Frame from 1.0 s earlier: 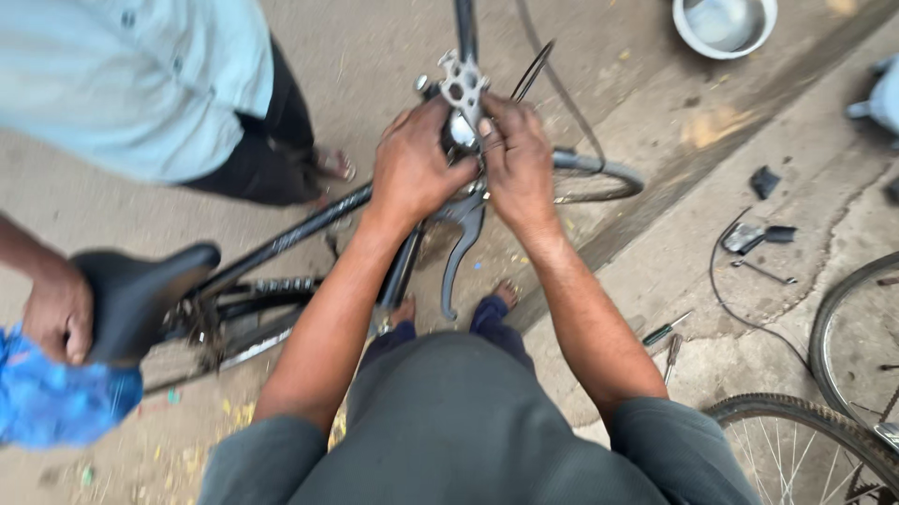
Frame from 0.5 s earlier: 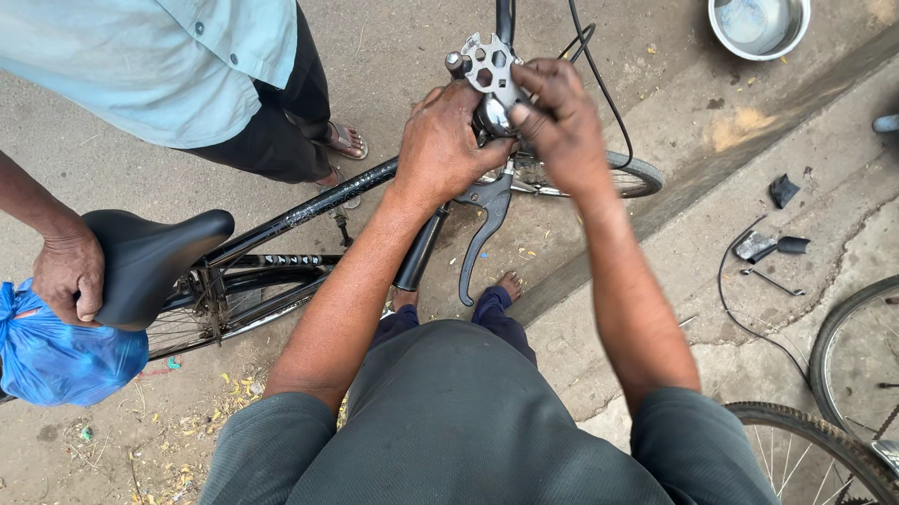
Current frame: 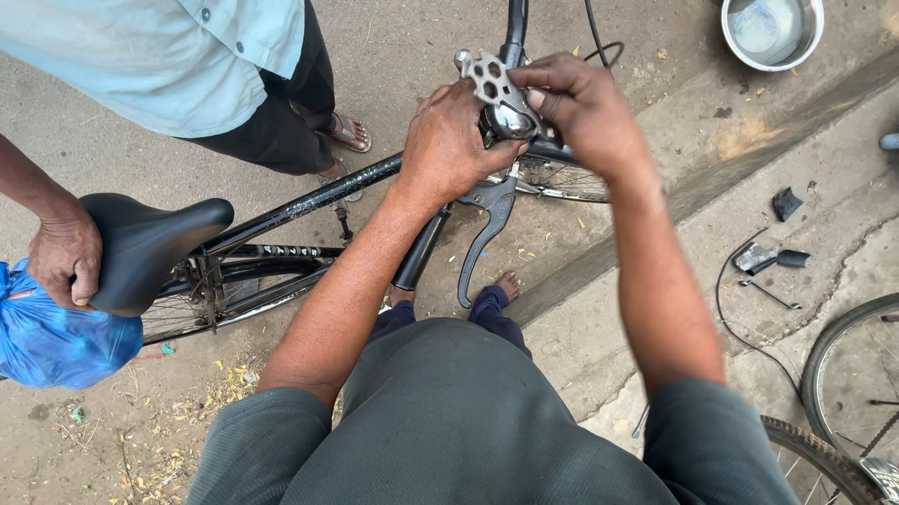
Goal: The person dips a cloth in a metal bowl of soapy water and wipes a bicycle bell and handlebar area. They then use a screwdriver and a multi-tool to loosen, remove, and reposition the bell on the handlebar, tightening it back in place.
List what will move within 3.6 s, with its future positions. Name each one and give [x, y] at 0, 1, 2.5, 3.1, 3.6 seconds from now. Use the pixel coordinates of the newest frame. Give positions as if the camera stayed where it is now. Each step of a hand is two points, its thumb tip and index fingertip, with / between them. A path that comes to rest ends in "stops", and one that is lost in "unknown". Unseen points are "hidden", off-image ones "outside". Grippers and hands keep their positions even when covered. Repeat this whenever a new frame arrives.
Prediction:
flat silver multi-tool wrench with hex holes: [500, 91] [514, 96] [506, 90] [503, 98] [578, 69]
left hand: [520, 152]/[491, 104] [519, 151]/[497, 104] [515, 147]/[491, 97] [511, 153]/[493, 103] [517, 151]/[501, 78]
right hand: [528, 97]/[514, 78] [554, 100]/[560, 85] [545, 121]/[534, 98] [545, 124]/[530, 104] [578, 131]/[593, 96]

